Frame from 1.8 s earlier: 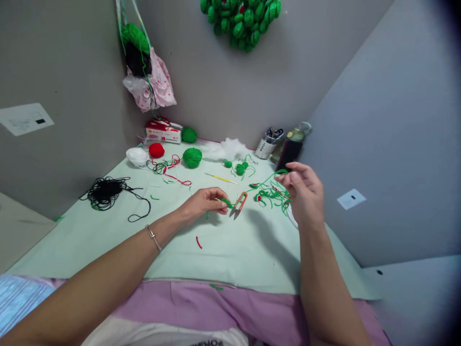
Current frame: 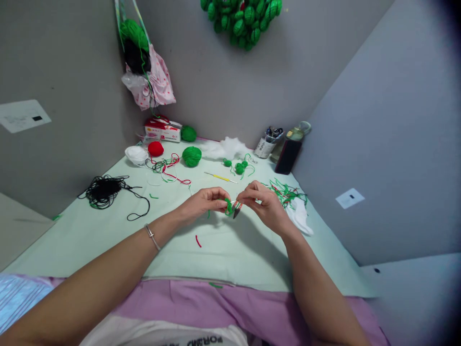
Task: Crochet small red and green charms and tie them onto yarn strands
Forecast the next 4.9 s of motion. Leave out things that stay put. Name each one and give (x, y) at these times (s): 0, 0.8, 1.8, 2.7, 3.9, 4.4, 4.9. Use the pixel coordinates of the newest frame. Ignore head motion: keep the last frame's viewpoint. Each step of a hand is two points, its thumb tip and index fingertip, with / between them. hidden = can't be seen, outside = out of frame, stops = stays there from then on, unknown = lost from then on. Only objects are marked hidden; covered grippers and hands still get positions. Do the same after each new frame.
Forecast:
small green and red crochet charm: (228, 206) (224, 209) (225, 207) (229, 206) (229, 205) (224, 209) (216, 202)
needle threaded with green yarn: (235, 202) hidden (291, 171) (236, 203) (234, 201) (254, 191) (276, 180)
left hand: (229, 204)/(230, 203) (230, 206)/(226, 205) (227, 206)/(225, 203) (229, 204)/(233, 204) (229, 202)/(231, 202) (230, 204)/(225, 205) (222, 205)/(219, 204)
right hand: (242, 199)/(236, 201) (230, 204)/(224, 204) (302, 171)/(301, 172) (241, 200)/(236, 204) (236, 199)/(235, 202) (229, 203)/(224, 204) (290, 171)/(288, 177)

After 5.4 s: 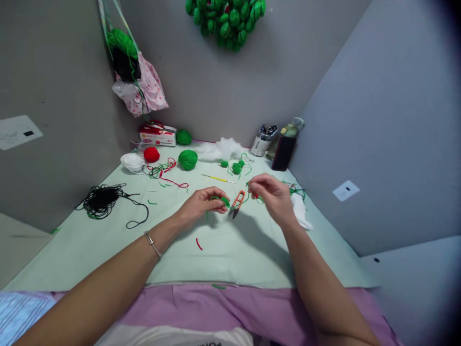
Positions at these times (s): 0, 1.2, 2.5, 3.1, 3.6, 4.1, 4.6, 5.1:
needle threaded with green yarn: (248, 186) (234, 199) (229, 200) (225, 199) (320, 162) (231, 199) stops
right hand: (254, 183)/(253, 183) (241, 196)/(235, 201) (230, 199)/(230, 201) (232, 199)/(229, 203) (313, 165)/(311, 170) (237, 200)/(233, 202) (237, 200)/(232, 204) (232, 199)/(233, 201)

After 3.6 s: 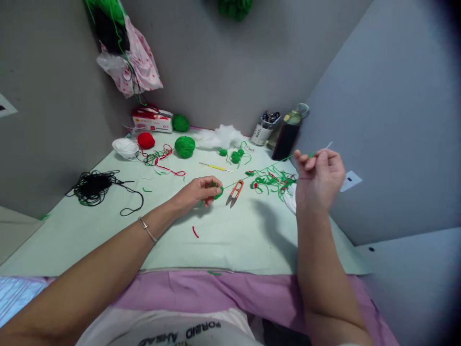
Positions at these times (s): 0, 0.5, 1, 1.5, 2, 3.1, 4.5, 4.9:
needle threaded with green yarn: (326, 148) (228, 187) (227, 187) (226, 186) (224, 186) (226, 185) hidden hidden
left hand: (222, 191)/(220, 190) (222, 185)/(224, 189) (222, 187)/(225, 189) (223, 188)/(223, 189) (224, 193)/(221, 194) (222, 187)/(220, 190) (219, 187)/(227, 183) (221, 185)/(231, 184)
right hand: (318, 151)/(315, 156) (235, 188)/(230, 191) (234, 188)/(230, 192) (229, 187)/(230, 189) (229, 189)/(223, 191) (231, 188)/(227, 185) (226, 191)/(224, 194) (226, 192)/(224, 196)

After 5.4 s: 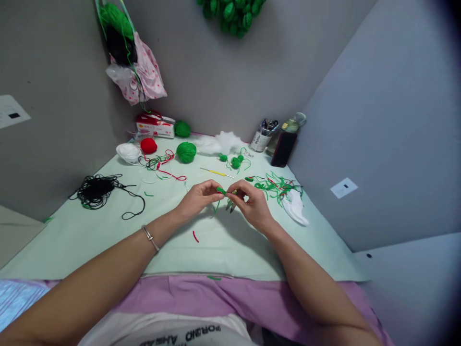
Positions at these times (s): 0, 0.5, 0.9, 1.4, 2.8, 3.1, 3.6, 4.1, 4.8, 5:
small green and red crochet charm: (221, 192) (215, 186) (215, 187) (215, 189) (223, 200) (225, 201) (226, 205) (225, 210) (209, 178) (209, 180)
needle threaded with green yarn: hidden (225, 189) (225, 189) (224, 192) hidden (231, 191) (242, 180) (292, 167) hidden hidden
left hand: (225, 195)/(223, 192) (220, 188)/(221, 186) (222, 190)/(222, 188) (223, 192)/(222, 191) (228, 205)/(226, 207) (230, 204)/(225, 209) (232, 211)/(226, 215) (229, 216)/(225, 220) (210, 178)/(212, 176) (214, 182)/(215, 178)
right hand: (228, 193)/(229, 195) (230, 193)/(225, 193) (229, 194)/(225, 195) (226, 193)/(227, 197) (225, 198)/(227, 199) (232, 188)/(233, 191) (241, 180)/(242, 183) (290, 164)/(296, 171) (245, 196)/(232, 194) (241, 198)/(232, 198)

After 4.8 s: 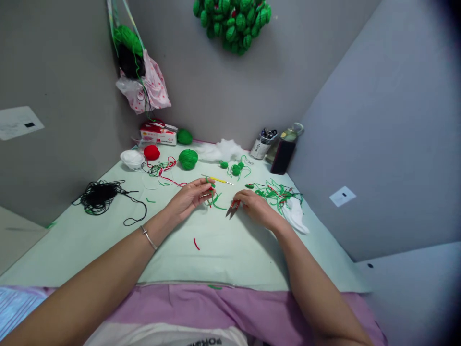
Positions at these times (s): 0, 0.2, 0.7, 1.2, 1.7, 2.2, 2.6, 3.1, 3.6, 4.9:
small green and red crochet charm: (211, 185) (210, 187) (210, 189) (213, 193) (216, 195) (192, 175) (193, 181) (199, 180) hidden hidden
orange thread snips: (233, 208) (232, 208) (239, 191) (224, 194) (222, 197) (235, 194) (238, 205) stops
needle threaded with green yarn: hidden hidden hidden hidden hidden (215, 198) (215, 195) (223, 188) (250, 178) (238, 189)
left hand: (212, 185)/(213, 183) (215, 189)/(216, 185) (218, 194)/(218, 183) (221, 200)/(222, 188) (222, 202)/(224, 192) (197, 171)/(196, 166) (199, 171)/(200, 169) (206, 182)/(205, 176) (224, 201)/(224, 204) (226, 202)/(224, 201)
right hand: (246, 203)/(233, 201) (242, 205)/(233, 205) (244, 201)/(236, 195) (228, 199)/(225, 199) (227, 199)/(225, 203) (237, 192)/(233, 194) (216, 192)/(216, 194) (224, 186)/(222, 183) (256, 173)/(257, 172) (239, 189)/(241, 189)

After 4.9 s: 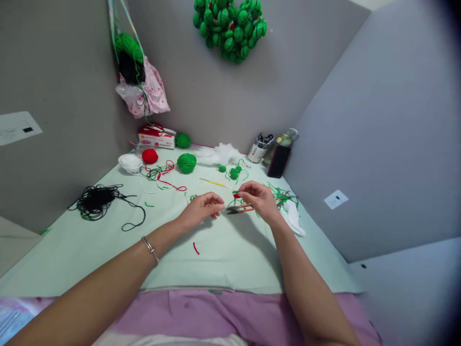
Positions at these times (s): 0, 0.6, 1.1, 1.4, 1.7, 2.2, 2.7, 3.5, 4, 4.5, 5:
small green and red crochet charm: hidden (220, 200) (219, 200) (218, 202) (220, 203) (220, 204) (221, 209) (216, 199) (212, 201) (205, 190) (203, 187)
needle threaded with green yarn: (237, 193) hidden hidden hidden (230, 195) (231, 200) (230, 206) hidden hidden (242, 199) (271, 184)
left hand: (226, 206)/(223, 205) (225, 204)/(225, 203) (223, 203)/(219, 201) (224, 205)/(220, 200) (225, 206)/(223, 202) (224, 208)/(223, 204) (225, 209)/(226, 208) (222, 200)/(220, 201) (220, 201)/(215, 200) (213, 190)/(208, 189) (211, 188)/(206, 186)
right hand: (238, 193)/(240, 193) (226, 199)/(228, 199) (226, 200)/(227, 200) (223, 202)/(226, 201) (231, 197)/(230, 197) (236, 198)/(230, 200) (235, 202)/(229, 204) (223, 203)/(220, 199) (219, 211)/(210, 213) (244, 196)/(244, 201) (282, 177)/(281, 181)

